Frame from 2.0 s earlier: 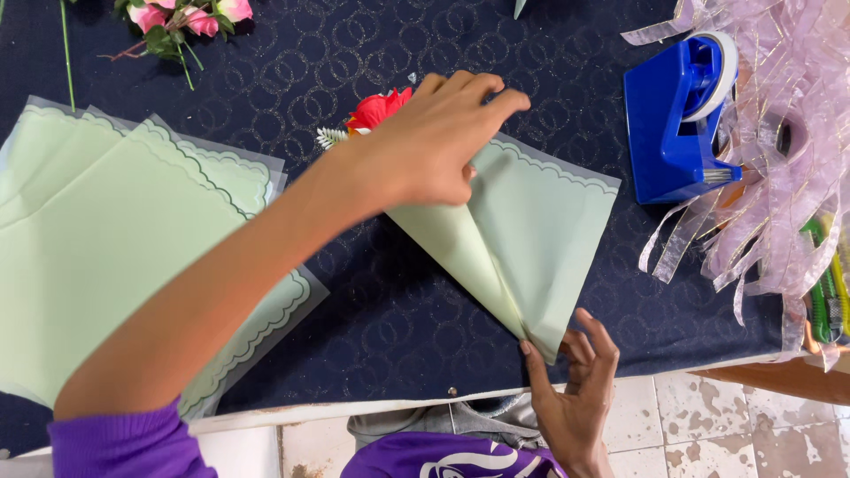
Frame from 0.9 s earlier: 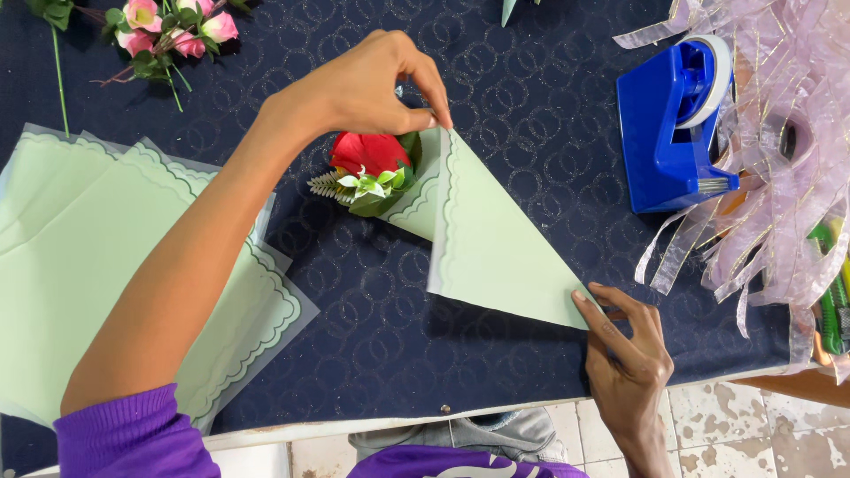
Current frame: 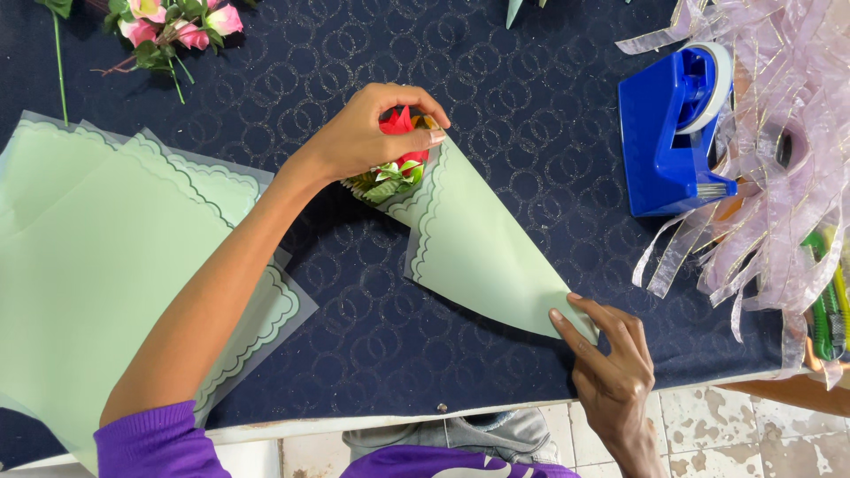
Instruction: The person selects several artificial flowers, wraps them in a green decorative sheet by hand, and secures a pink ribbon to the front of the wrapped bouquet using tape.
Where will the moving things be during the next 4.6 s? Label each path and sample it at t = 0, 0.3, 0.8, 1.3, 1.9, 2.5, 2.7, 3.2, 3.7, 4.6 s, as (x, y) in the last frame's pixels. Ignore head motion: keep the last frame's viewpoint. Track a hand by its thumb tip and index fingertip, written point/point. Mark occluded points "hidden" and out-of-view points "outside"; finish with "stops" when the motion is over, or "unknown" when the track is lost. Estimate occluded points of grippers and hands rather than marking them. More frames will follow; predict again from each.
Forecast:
green wrapping sheet: (481, 246) (479, 244) (479, 246) (478, 251) (480, 249) (474, 248) (475, 250) (476, 246) (483, 217) (516, 179)
red and yellow artificial flower bunch: (396, 153) (392, 160) (383, 157) (384, 155) (388, 147) (390, 139) (393, 141) (388, 136) (375, 126) (345, 45)
left hand: (444, 138)/(446, 137) (436, 106)/(437, 102) (403, 228)/(395, 233) (402, 212)/(388, 204) (424, 203)/(387, 181) (421, 201)/(375, 169) (423, 196)/(387, 168) (424, 199)/(388, 158) (417, 196)/(379, 133) (437, 215)/(343, 163)
right hand: (595, 351)/(558, 316) (592, 345)/(550, 320) (595, 343)/(552, 320) (598, 346)/(554, 325) (595, 341)/(556, 325) (573, 348)/(564, 330) (562, 349)/(568, 318) (565, 347)/(570, 311) (597, 308)/(610, 287) (615, 303)/(643, 283)

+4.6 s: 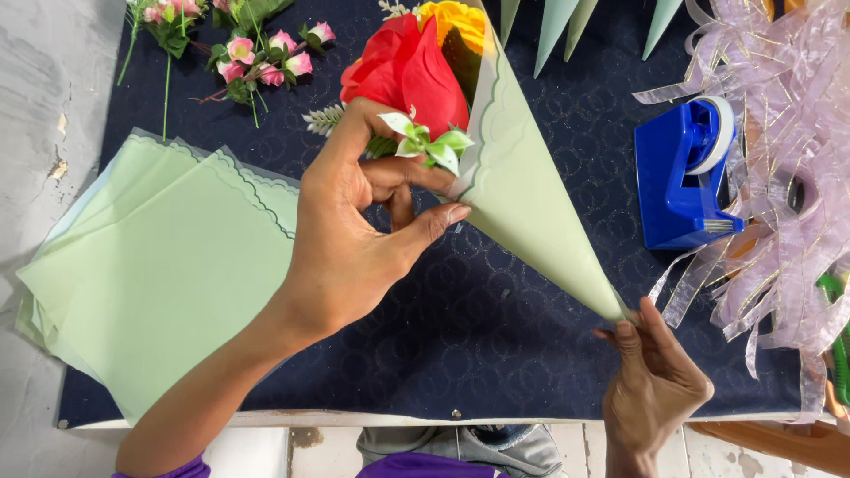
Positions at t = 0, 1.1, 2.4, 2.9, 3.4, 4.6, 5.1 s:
green wrapping sheet: (534, 197) (468, 255) (469, 257) (471, 259) (469, 258) stops
red and yellow artificial flower bunch: (414, 86) (369, 206) stops
piece of clear tape: hidden hidden (706, 194) (711, 212) (706, 244) (605, 315) hidden
left hand: (468, 212)/(405, 165) (565, 355)/(608, 321) (585, 329)/(589, 330) (586, 332)/(592, 335) (583, 329)/(591, 332) (592, 323)/(601, 325) (581, 335)/(587, 335)
right hand: (623, 320)/(651, 303) (621, 353)/(600, 338) (706, 209)/(705, 207) (711, 210)/(707, 216) (710, 242)/(708, 260) (606, 331)/(607, 324) (606, 349)/(598, 329)

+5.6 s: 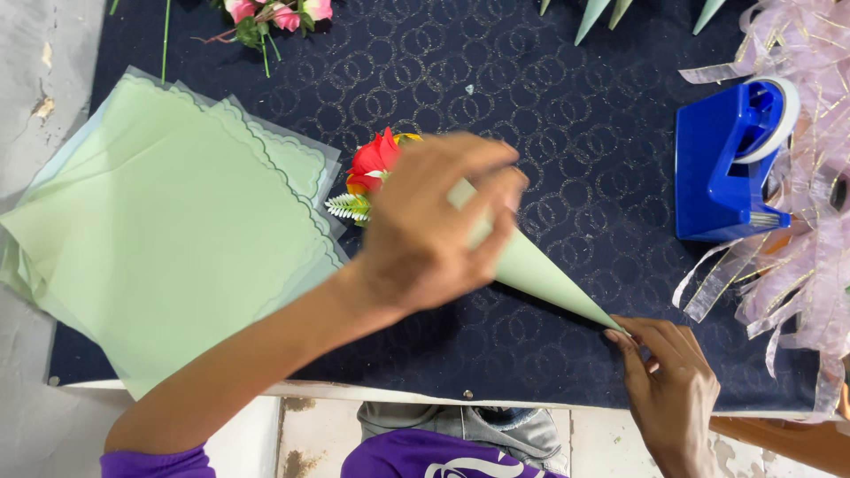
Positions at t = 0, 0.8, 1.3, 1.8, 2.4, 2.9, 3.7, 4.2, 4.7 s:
green wrapping sheet: (525, 263) (487, 229) (495, 230) (543, 236) (605, 260) (533, 281) (511, 237) (497, 214) (487, 198)
red and yellow artificial flower bunch: (375, 173) (402, 168) (403, 170) (471, 150) (609, 138) (566, 157) (534, 145) (550, 141) (601, 92)
left hand: (510, 188)/(511, 183) (434, 209)/(399, 123) (418, 183)/(395, 134) (489, 181)/(461, 104) (619, 276)/(681, 95) outside (529, 328)/(565, 163) (569, 314)/(542, 134) (523, 293)/(553, 29)
right hand: (614, 332)/(610, 322) (514, 300)/(533, 234) (529, 294)/(541, 241) (525, 292)/(571, 222) (550, 287)/(664, 242) (483, 330)/(570, 268) (694, 419)/outside (524, 215)/(496, 126) unknown

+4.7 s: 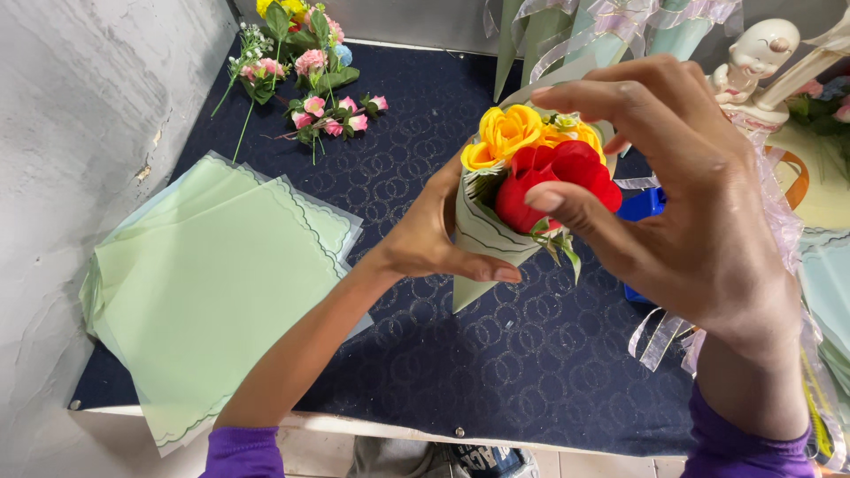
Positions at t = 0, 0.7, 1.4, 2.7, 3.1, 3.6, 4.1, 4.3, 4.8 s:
green wrapping sheet: (481, 246) (506, 264) (474, 273) stops
red and yellow artificial flower bunch: (542, 170) (505, 169) (459, 195) stops
sheer pink ribbon: hidden hidden hidden (544, 351) (498, 425) (511, 352) (505, 332) stops
left hand: (505, 274)/(517, 140) (503, 192)/(487, 170) (431, 143)/(445, 137) (483, 355)/(485, 371) (402, 414)/(425, 419) (411, 352)/(428, 348) (464, 321)/(457, 299) (468, 317)/(483, 306) (504, 350)/(486, 311)
right hand: (536, 198)/(540, 96) (501, 336)/(533, 275) (573, 353)/(584, 326) (605, 348)/(610, 358) (568, 424)/(566, 429) (613, 327)/(588, 335) (553, 302)/(542, 296) (550, 306)/(534, 289) (517, 344)/(529, 327)

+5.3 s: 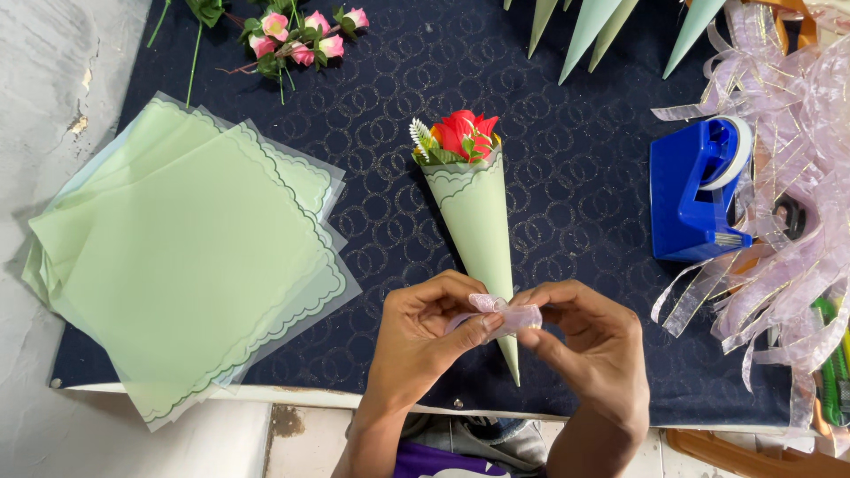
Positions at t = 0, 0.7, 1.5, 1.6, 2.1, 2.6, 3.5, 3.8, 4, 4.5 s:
sheer pink ribbon: (505, 316) (485, 306) (487, 302) (485, 301) (481, 309) (477, 308) (484, 313) (483, 310) (484, 315) (519, 386)
left hand: (498, 324)/(491, 309) (493, 324)/(482, 307) (483, 323)/(478, 288) (486, 327)/(476, 280) (476, 336)/(456, 256) (470, 317)/(446, 252) (479, 328)/(473, 302) (477, 330)/(470, 298) (483, 330)/(473, 298) (504, 381)/(526, 313)
right hand: (523, 336)/(525, 307) (504, 307)/(508, 296) (502, 305)/(508, 294) (502, 303)/(505, 293) (499, 314)/(501, 306) (501, 316)/(511, 271) (502, 307)/(502, 302) (491, 322)/(499, 279) (492, 327)/(512, 277) (542, 370)/(565, 359)

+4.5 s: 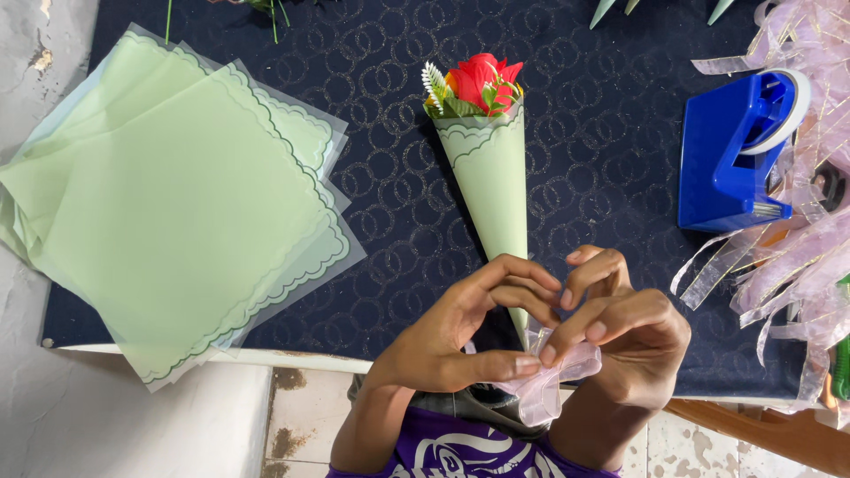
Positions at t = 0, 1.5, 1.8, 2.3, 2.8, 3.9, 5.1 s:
sheer pink ribbon: (547, 369) (597, 305) (676, 315) (730, 283) (761, 262) (773, 271) (773, 268)
piece of clear tape: hidden hidden hidden (794, 186) (814, 187) (777, 293) (769, 290)
left hand: (533, 366)/(557, 290) (593, 318)/(551, 277) (679, 328)/(636, 278) (722, 283)/(676, 274) (765, 262)/(712, 265) (774, 269)/(721, 271) (786, 273)/(740, 249)
right hand: (572, 352)/(601, 342) (598, 320)/(647, 275) (677, 327)/(718, 284) (806, 202)/(808, 192) (827, 187)/(810, 191) (774, 297)/(811, 315) (766, 293)/(797, 315)

